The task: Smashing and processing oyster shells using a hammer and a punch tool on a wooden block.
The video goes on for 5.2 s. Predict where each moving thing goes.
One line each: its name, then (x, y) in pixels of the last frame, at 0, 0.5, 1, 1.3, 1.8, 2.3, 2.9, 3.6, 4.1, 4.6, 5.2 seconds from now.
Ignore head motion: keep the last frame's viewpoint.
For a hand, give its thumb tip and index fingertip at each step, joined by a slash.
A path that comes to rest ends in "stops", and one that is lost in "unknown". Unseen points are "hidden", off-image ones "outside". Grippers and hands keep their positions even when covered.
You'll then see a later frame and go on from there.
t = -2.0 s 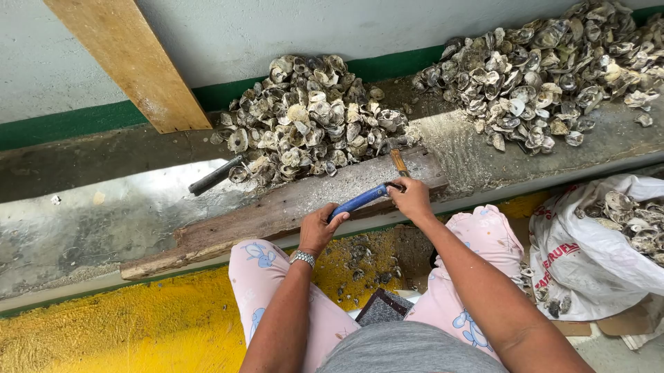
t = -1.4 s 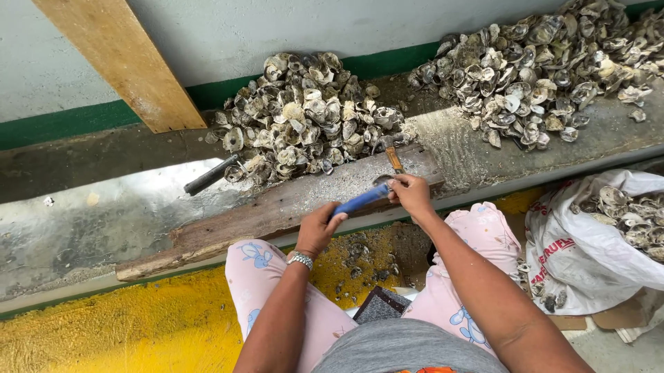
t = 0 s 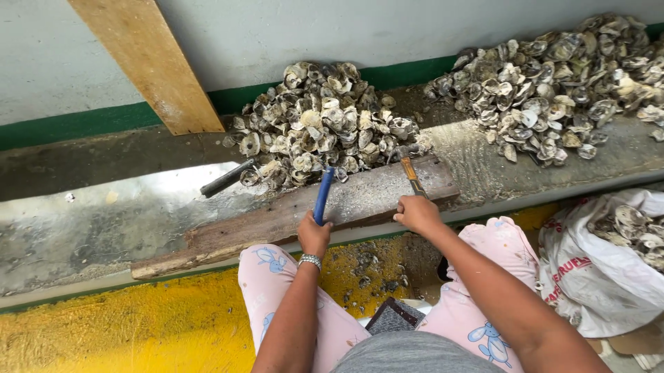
blue-handled punch tool: (324, 194) (334, 200) (326, 193) (327, 189) (324, 184) (341, 192) (349, 200) (352, 200) (356, 202) (366, 204) (340, 190)
claw hammer with orange and black handle: (414, 180) (414, 180) (414, 180) (414, 180) (414, 180) (414, 180) (407, 191) (399, 213) (415, 185) (413, 194) (413, 194)
round grey-white oyster shell: hidden hidden hidden hidden (369, 122) (367, 202) (367, 202) (367, 202) (367, 202) (383, 204) (420, 199)
left hand: (331, 222)/(318, 219) (328, 227)/(319, 221) (331, 215)/(320, 218) (334, 208)/(324, 217) (331, 203)/(323, 213) (334, 204)/(331, 211) (342, 210)/(334, 215) (345, 211)/(334, 218) (348, 213)/(342, 219) (353, 218)/(348, 218) (333, 209)/(332, 214)
right hand: (394, 218)/(403, 213) (382, 217)/(396, 210) (386, 210)/(390, 212) (375, 148)/(378, 134) (386, 127)/(383, 120) (390, 193)/(394, 176) (413, 211)/(414, 211) (408, 236)/(407, 243) (418, 202)/(429, 187) (382, 207)/(382, 202) (427, 200)/(428, 198)

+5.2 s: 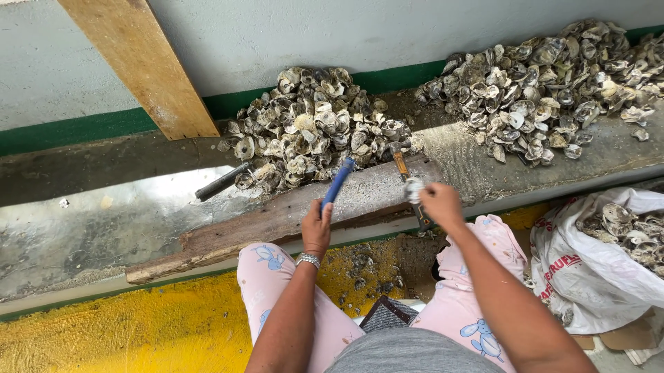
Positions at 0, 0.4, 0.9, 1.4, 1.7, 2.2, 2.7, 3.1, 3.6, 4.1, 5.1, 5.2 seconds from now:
blue-handled punch tool: (336, 184) (310, 180) (310, 176) (310, 176) (316, 174) (330, 182) (342, 193) (341, 194) (342, 195) (342, 192) (355, 198) (355, 200)
claw hammer with orange and black handle: (408, 181) (408, 181) (408, 181) (408, 181) (408, 181) (405, 179) (410, 172) (393, 198) (392, 193) (405, 179) (390, 169) (390, 169)
cream cupped oyster shell: hidden hidden hidden (376, 145) (371, 163) (361, 191) (361, 191) (361, 191) (361, 191) (361, 191) (381, 192) (383, 193)
left hand: (330, 203)/(329, 209) (309, 200)/(310, 206) (309, 194)/(311, 197) (309, 194)/(313, 197) (314, 193)/(316, 197) (324, 199)/(323, 202) (334, 206)/(328, 208) (333, 207)/(327, 209) (336, 209)/(329, 211) (335, 206)/(331, 209) (346, 214)/(340, 210) (346, 216)/(339, 210)
right hand: (421, 193)/(422, 191) (623, 223)/(615, 222) (433, 160)/(430, 161) (377, 154)/(377, 147) (379, 173)/(375, 163) (403, 196)/(411, 183) (408, 188)/(409, 192) (403, 230)/(404, 213) (403, 228)/(402, 204) (406, 201)/(411, 194) (379, 191)/(382, 189) (378, 191)/(380, 191)

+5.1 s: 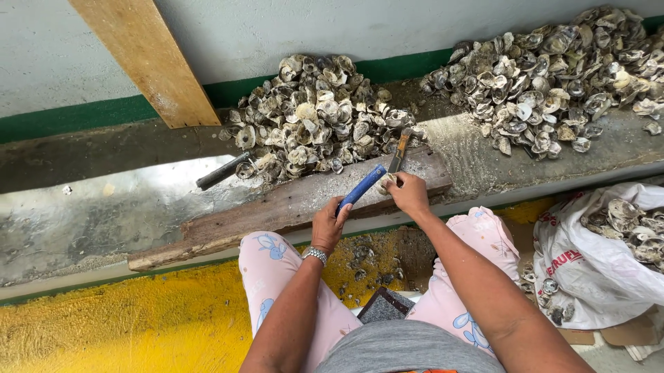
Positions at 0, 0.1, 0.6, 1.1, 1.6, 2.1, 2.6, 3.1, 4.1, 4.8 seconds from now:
blue-handled punch tool: (360, 189) (360, 190) (338, 188) (327, 184) (303, 186) (302, 183) (299, 184) (300, 185) (310, 191) (328, 193)
cream cupped oyster shell: (387, 183) (389, 184) (411, 191) hidden hidden hidden hidden hidden hidden hidden
large rough oyster shell with white inside: hidden hidden hidden hidden hidden hidden (320, 110) (351, 125) (350, 189) (354, 187)
left hand: (351, 204)/(345, 200) (351, 207)/(344, 201) (329, 211)/(330, 212) (321, 205)/(320, 210) (307, 201)/(308, 206) (307, 198)/(311, 207) (303, 199)/(305, 203) (303, 200)/(300, 202) (315, 212)/(307, 205) (324, 209)/(318, 203)
right hand: (385, 182)/(389, 180) (384, 182)/(386, 182) (413, 195)/(413, 182) (592, 218)/(584, 224) (434, 178)/(431, 175) (391, 170)/(387, 169) (304, 130)/(317, 118) (361, 129)/(354, 139) (358, 193)/(355, 195) (402, 181)/(413, 176)

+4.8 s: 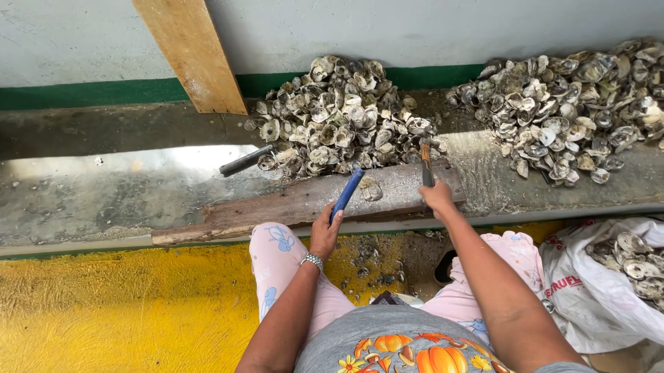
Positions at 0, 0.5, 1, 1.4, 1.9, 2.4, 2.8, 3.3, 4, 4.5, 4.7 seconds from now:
claw hammer with orange and black handle: (427, 174) (425, 201) (402, 215) (401, 209) (398, 211) (401, 210) (390, 206) (393, 207) (399, 207) (412, 202) (397, 208)
right hand: (420, 190)/(432, 186) (424, 226)/(423, 227) (403, 235)/(400, 237) (405, 233)/(403, 237) (403, 232)/(399, 238) (406, 234)/(399, 238) (396, 234)/(396, 239) (401, 228)/(401, 235) (405, 218)/(400, 231) (413, 211)/(406, 224) (402, 218)/(395, 231)

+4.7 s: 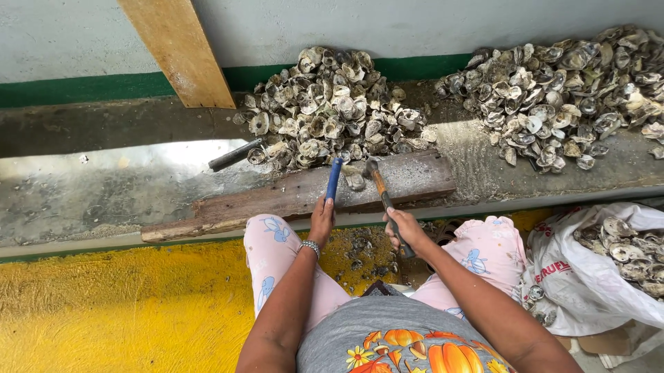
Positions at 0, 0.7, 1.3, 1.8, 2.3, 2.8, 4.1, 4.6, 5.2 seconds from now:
blue-handled punch tool: (332, 182) (348, 183) (349, 173) (351, 176) (354, 181) (350, 176) (352, 178) (352, 180) (344, 173)
claw hammer with orange and black handle: (386, 198) (401, 196) (395, 189) (390, 188) (373, 179) (410, 170) (418, 171) (394, 186) (419, 171)
large rough oyster shell with white inside: (354, 179) (354, 179) (354, 179) (354, 179) (354, 179) (354, 179) (354, 179) (354, 179) (359, 158)
left hand: (331, 199)/(332, 195) (340, 199)/(340, 193) (341, 186)/(344, 184) (342, 189)/(343, 187) (345, 189)/(343, 188) (339, 190)/(340, 189) (343, 191)/(338, 194) (344, 192)/(338, 197) (345, 193)/(343, 199)
right hand: (391, 207)/(385, 220) (401, 212)/(398, 222) (398, 209)/(394, 217) (396, 208)/(392, 217) (383, 198)/(389, 210) (407, 191)/(408, 194) (408, 199)/(410, 197) (395, 208)/(398, 207) (417, 194)/(433, 181)

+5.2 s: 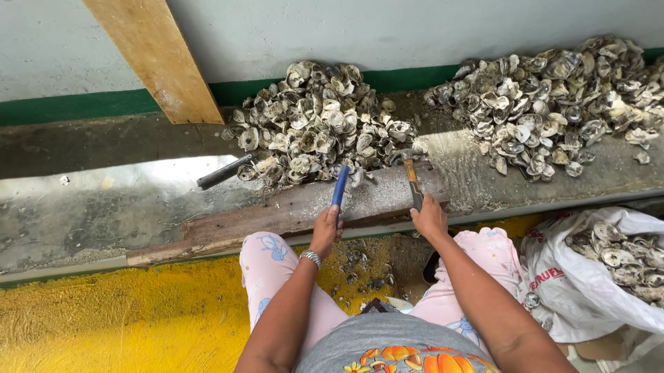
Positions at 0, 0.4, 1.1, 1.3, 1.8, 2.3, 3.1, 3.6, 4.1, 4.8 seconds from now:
blue-handled punch tool: (339, 189) (361, 200) (342, 189) (318, 180) (312, 196) stops
claw hammer with orange and black handle: (415, 188) (415, 186) (415, 186) (415, 186) (415, 186) (416, 184) (370, 215) (367, 221) (407, 190) (368, 224)
large rough oyster shell with white inside: (356, 177) (383, 188) (400, 186) (391, 191) (354, 209) (344, 219) (336, 215) (338, 218) (337, 213) (333, 218)
left hand: (342, 211)/(339, 216) (354, 219)/(344, 212) (342, 217)/(338, 215) (317, 200)/(306, 193) (349, 216)/(354, 215) (340, 222)/(341, 225) (331, 214)/(327, 222) (331, 215)/(326, 222) (332, 214)/(339, 219) (332, 223)/(335, 230)
right hand: (413, 209)/(428, 196) (381, 194)/(379, 193) (402, 190)/(401, 187) (389, 202)/(389, 193) (357, 222)/(356, 209) (413, 202)/(421, 201) (377, 236)/(379, 242) (374, 233)/(383, 237) (408, 205)/(418, 203) (373, 241)/(377, 249)

